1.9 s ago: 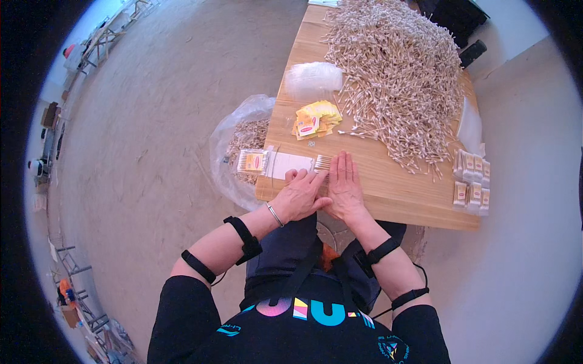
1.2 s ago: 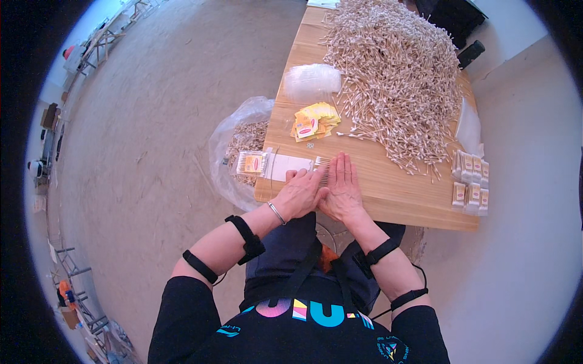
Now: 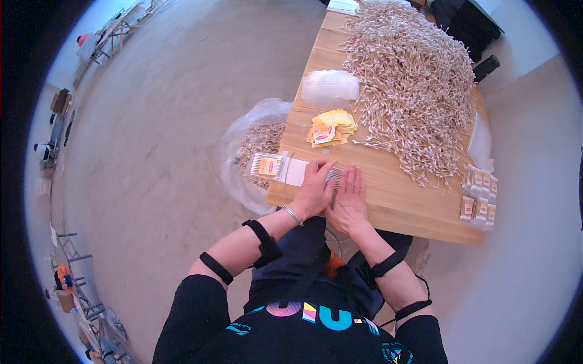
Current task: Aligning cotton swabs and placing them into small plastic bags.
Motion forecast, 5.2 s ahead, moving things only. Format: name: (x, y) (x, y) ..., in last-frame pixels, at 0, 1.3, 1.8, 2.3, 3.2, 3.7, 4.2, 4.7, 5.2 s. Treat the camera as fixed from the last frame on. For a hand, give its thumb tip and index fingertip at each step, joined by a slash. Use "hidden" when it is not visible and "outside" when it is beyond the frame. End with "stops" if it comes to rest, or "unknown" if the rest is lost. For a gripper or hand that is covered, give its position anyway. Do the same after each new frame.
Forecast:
row of cotton swabs: (334, 179) (305, 173) (297, 171) (288, 169) hidden hidden hidden hidden hidden
left hand: (332, 183)/(333, 164) (297, 159)/(301, 148) (265, 154)/(265, 145) (261, 150)/(270, 144) (263, 151)/(271, 145) (322, 165)/(324, 146) (374, 132)/(368, 123) (345, 171)/(343, 167) (345, 171)/(346, 164)
right hand: (323, 203)/(347, 170) (293, 192)/(314, 163) unknown

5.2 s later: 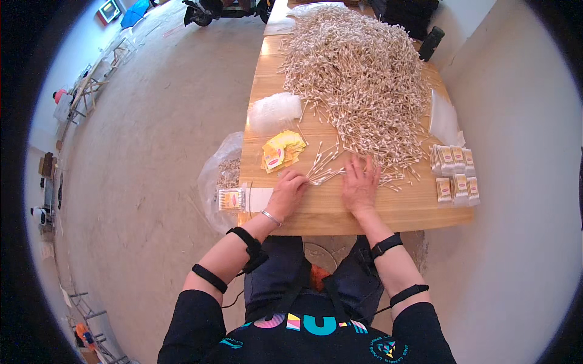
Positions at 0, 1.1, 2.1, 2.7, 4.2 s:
row of cotton swabs: (325, 175) (316, 191) (326, 193) (309, 192) (320, 192)
left hand: (307, 188)/(307, 181) (297, 190)/(297, 178) (312, 200)/(312, 195) (288, 198)/(286, 190) (308, 189)/(294, 165)
right hand: (344, 177)/(346, 163) (335, 187)/(334, 177) (344, 180)/(344, 178) (325, 190)/(325, 186) (342, 186)/(348, 169)

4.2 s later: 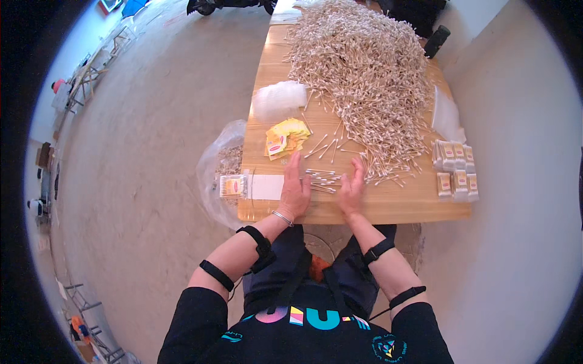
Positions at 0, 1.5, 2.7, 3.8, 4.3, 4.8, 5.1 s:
row of cotton swabs: (322, 181) (302, 183) (317, 180) (310, 184) (306, 186) (312, 184) (313, 184)
left hand: (311, 177)/(298, 153) (289, 165)/(293, 154) (297, 166)/(299, 154) (290, 165)/(294, 155) unknown
right hand: (344, 176)/(351, 159) (301, 204)/(312, 170) (322, 178)/(335, 157) (324, 180)/(320, 165) (304, 214)/(313, 176) (325, 194)/(328, 168) (328, 177)/(334, 160)

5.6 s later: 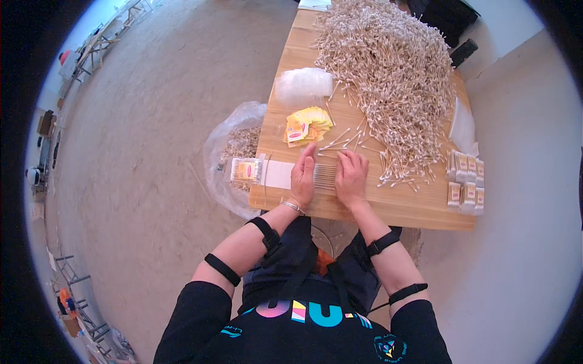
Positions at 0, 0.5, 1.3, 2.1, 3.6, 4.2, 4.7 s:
left hand: (308, 156)/(313, 145) (308, 156)/(311, 144) (309, 156)/(313, 144) (310, 156)/(313, 145) (321, 213)/(321, 183) (325, 208)/(321, 175) (325, 202)/(320, 172)
right hand: (341, 164)/(341, 154) (352, 164)/(349, 155) (330, 189)/(336, 160) (334, 169)/(339, 150) unknown

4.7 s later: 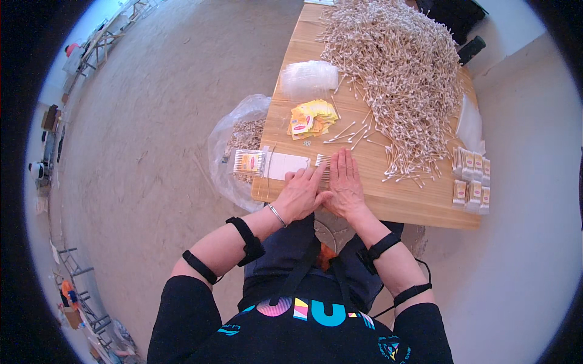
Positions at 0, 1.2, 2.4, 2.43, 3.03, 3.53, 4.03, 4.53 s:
small clear swab bag with yellow label: (248, 162) (248, 162) (248, 162) (248, 162) (254, 161) (259, 163) stops
row of cotton swabs: (323, 167) (325, 167) (291, 165) (289, 165) (280, 165) (271, 164) (272, 162) hidden
left hand: (329, 195)/(324, 165) (320, 183)/(323, 159) (280, 148)/(286, 138) (276, 148)/(282, 137) (240, 152)/(236, 137) (244, 150)/(250, 143) (246, 150)/(251, 143) (243, 145)/(254, 139)
right hand: (320, 188)/(337, 154) (322, 187)/(337, 154) (285, 182)/(305, 154) (282, 182)/(302, 153) (274, 183)/(295, 152) (264, 182)/(285, 150) (260, 182)/(281, 152) (273, 154)/(284, 134)

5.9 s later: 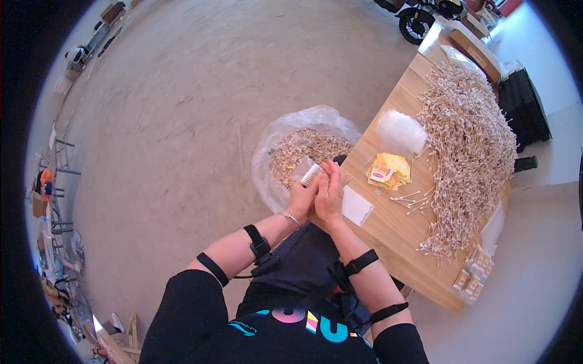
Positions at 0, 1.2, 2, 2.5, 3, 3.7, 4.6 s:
small clear swab bag with yellow label: (312, 177) (312, 177) (318, 174) (307, 169) (324, 177) (366, 231) (372, 225)
left hand: (322, 179)/(322, 180) (315, 178)/(316, 181) (323, 167)/(318, 170) (318, 162)/(308, 167) (328, 165)/(325, 169) (367, 259)/(374, 252) (376, 243)/(379, 239)
right hand: (324, 175)/(328, 162) (325, 176)/(332, 163) (325, 178)/(333, 164) (312, 170)/(328, 155) (355, 169)/(340, 159) (368, 237)/(371, 224) (380, 239)/(383, 238)

